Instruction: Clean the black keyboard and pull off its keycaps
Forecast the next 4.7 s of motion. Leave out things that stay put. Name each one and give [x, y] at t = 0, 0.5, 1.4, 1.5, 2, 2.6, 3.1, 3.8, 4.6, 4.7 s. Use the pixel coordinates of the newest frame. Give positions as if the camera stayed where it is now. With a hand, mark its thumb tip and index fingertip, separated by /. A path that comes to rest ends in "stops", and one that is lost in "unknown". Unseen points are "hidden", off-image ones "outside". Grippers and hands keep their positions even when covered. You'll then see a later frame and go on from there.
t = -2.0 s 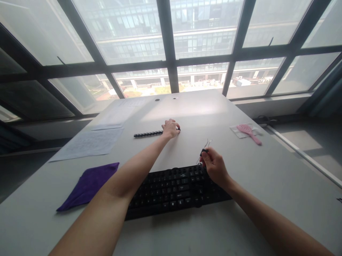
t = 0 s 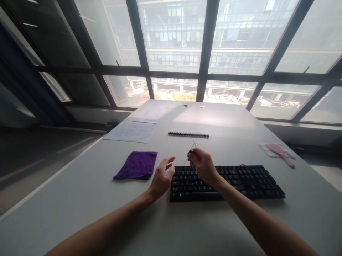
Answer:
black binder clip: [191, 152] [178, 159] [175, 167] [176, 167] [175, 166] [178, 163] [177, 163] [182, 156] stops
black keycap: hidden hidden hidden hidden hidden hidden [176, 163] [179, 163] [170, 134] [171, 134]
left hand: [174, 166]/[177, 159] [173, 168]/[179, 164] [173, 173]/[179, 172] [176, 175]/[180, 172] [178, 175]/[178, 177] [179, 171]/[178, 172] [178, 171]/[174, 164] [179, 170]/[180, 167] [169, 137]/[169, 135] [170, 137]/[169, 135]
right hand: [191, 153]/[191, 158] [177, 160]/[178, 167] [175, 168]/[179, 174] [176, 167]/[180, 174] [176, 167]/[180, 174] [178, 163]/[180, 171] [178, 162]/[179, 170] [181, 157]/[183, 164] stops

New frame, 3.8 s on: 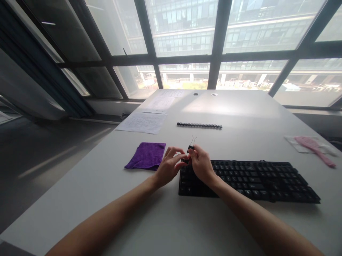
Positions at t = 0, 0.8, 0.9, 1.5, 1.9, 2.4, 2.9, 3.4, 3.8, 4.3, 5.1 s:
black binder clip: [191, 149] [190, 148] [191, 149] [191, 149] [193, 148] [192, 148] [189, 154] [187, 159] [192, 156] [192, 154] [195, 150]
black keycap: [185, 159] [177, 125] stops
black keycap: hidden hidden hidden hidden hidden hidden hidden hidden hidden [188, 162] [185, 154]
left hand: [187, 164]/[188, 160] [177, 128]/[177, 126] [178, 128]/[177, 126] [179, 127]/[176, 125] [179, 126]/[175, 123] [183, 156]/[188, 150] [188, 171]/[191, 162] [190, 167]/[190, 169] [189, 166]/[191, 165] [189, 167]/[188, 158] [185, 155]/[186, 151]
right hand: [189, 150]/[191, 157] [189, 150]/[190, 157] [189, 150]/[191, 158] [189, 149]/[191, 158] [191, 149]/[191, 156] [191, 149]/[191, 154] [189, 156]/[190, 162] [189, 161]/[190, 168] [192, 157]/[191, 163] [192, 156]/[193, 162] [194, 151]/[194, 156]

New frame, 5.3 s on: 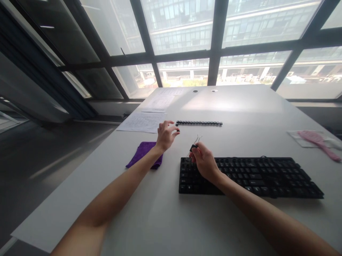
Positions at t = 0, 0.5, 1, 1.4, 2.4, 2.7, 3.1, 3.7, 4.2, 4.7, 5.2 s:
black binder clip: [194, 147] [194, 147] [194, 147] [194, 148] [198, 145] [196, 149] [194, 152] [191, 158] [198, 153] [196, 154] [197, 150]
black keycap: [178, 132] [180, 125] stops
left hand: [179, 133]/[179, 132] [180, 126]/[180, 125] [179, 127]/[179, 125] [179, 126]/[180, 125] [181, 130]/[185, 128] [185, 158]/[194, 156] [185, 162]/[193, 161] [193, 167]/[193, 167] [194, 165]/[195, 167] [194, 163]/[195, 162] [191, 163]/[195, 160]
right hand: [193, 148]/[193, 154] [192, 149]/[192, 153] [192, 149]/[193, 154] [192, 149]/[192, 154] [197, 145]/[197, 150] [195, 150]/[197, 157] [193, 154]/[197, 161] [192, 159]/[195, 166] [197, 156]/[197, 162] [196, 155]/[195, 161] [196, 152]/[197, 157]

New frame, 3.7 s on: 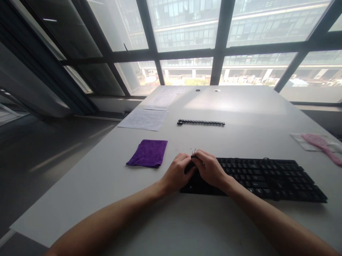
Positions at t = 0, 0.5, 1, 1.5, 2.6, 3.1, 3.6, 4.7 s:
black binder clip: [193, 157] [200, 152] [198, 153] [199, 149] [201, 146] stops
black keycap: hidden hidden hidden [196, 159] [183, 130] [184, 124] stops
left hand: [195, 166]/[195, 166] [195, 164]/[196, 166] [195, 163]/[197, 161] [193, 162]/[197, 159] [184, 133]/[185, 131] [184, 125]/[184, 123] [183, 125]/[185, 123] [192, 133]/[197, 132]
right hand: [194, 159]/[197, 165] [199, 155]/[200, 161] [198, 154]/[198, 160] [198, 151]/[199, 156] [200, 147]/[200, 152] [200, 147]/[199, 152] [200, 148]/[200, 152] [202, 146]/[202, 150]

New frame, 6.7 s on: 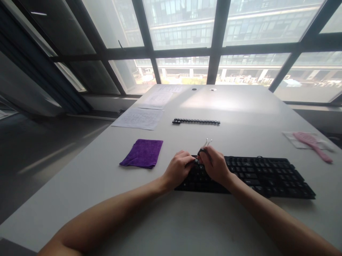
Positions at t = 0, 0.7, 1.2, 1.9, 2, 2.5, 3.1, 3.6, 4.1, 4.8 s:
black keycap: hidden hidden [198, 159] [194, 153] [185, 136] [181, 124] stops
left hand: [195, 162]/[195, 167] [197, 162]/[197, 159] [195, 161]/[198, 159] [192, 153]/[194, 149] [187, 139]/[187, 136] [182, 125]/[183, 123] [181, 124]/[182, 122] [180, 120]/[181, 119] [192, 152]/[201, 150] [193, 164]/[198, 164]
right hand: [200, 154]/[200, 159] [199, 154]/[199, 158] [201, 150]/[201, 155] [201, 148]/[201, 152] [201, 147]/[201, 151] [201, 147]/[200, 150] [200, 148]/[200, 151] [200, 148]/[200, 152] [205, 146]/[205, 151] [199, 157]/[201, 164]

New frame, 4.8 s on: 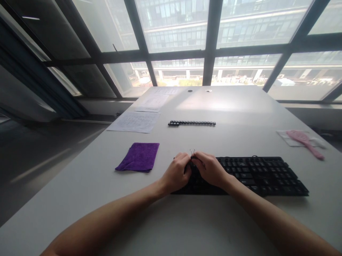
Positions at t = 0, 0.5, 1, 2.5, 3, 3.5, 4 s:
black binder clip: [193, 157] [194, 158] [197, 155] [204, 145] [202, 146] [201, 146] [208, 142]
left hand: [189, 166]/[194, 166] [197, 165]/[195, 167] [197, 163]/[196, 163] [181, 126]/[182, 124] [179, 126]/[181, 123] [179, 125]/[180, 121] [186, 131]/[189, 123]
right hand: [194, 159]/[197, 166] [195, 160]/[197, 167] [198, 158]/[197, 164] [202, 147]/[201, 150] [200, 148]/[200, 151] [200, 148]/[199, 151] [207, 143]/[206, 147]

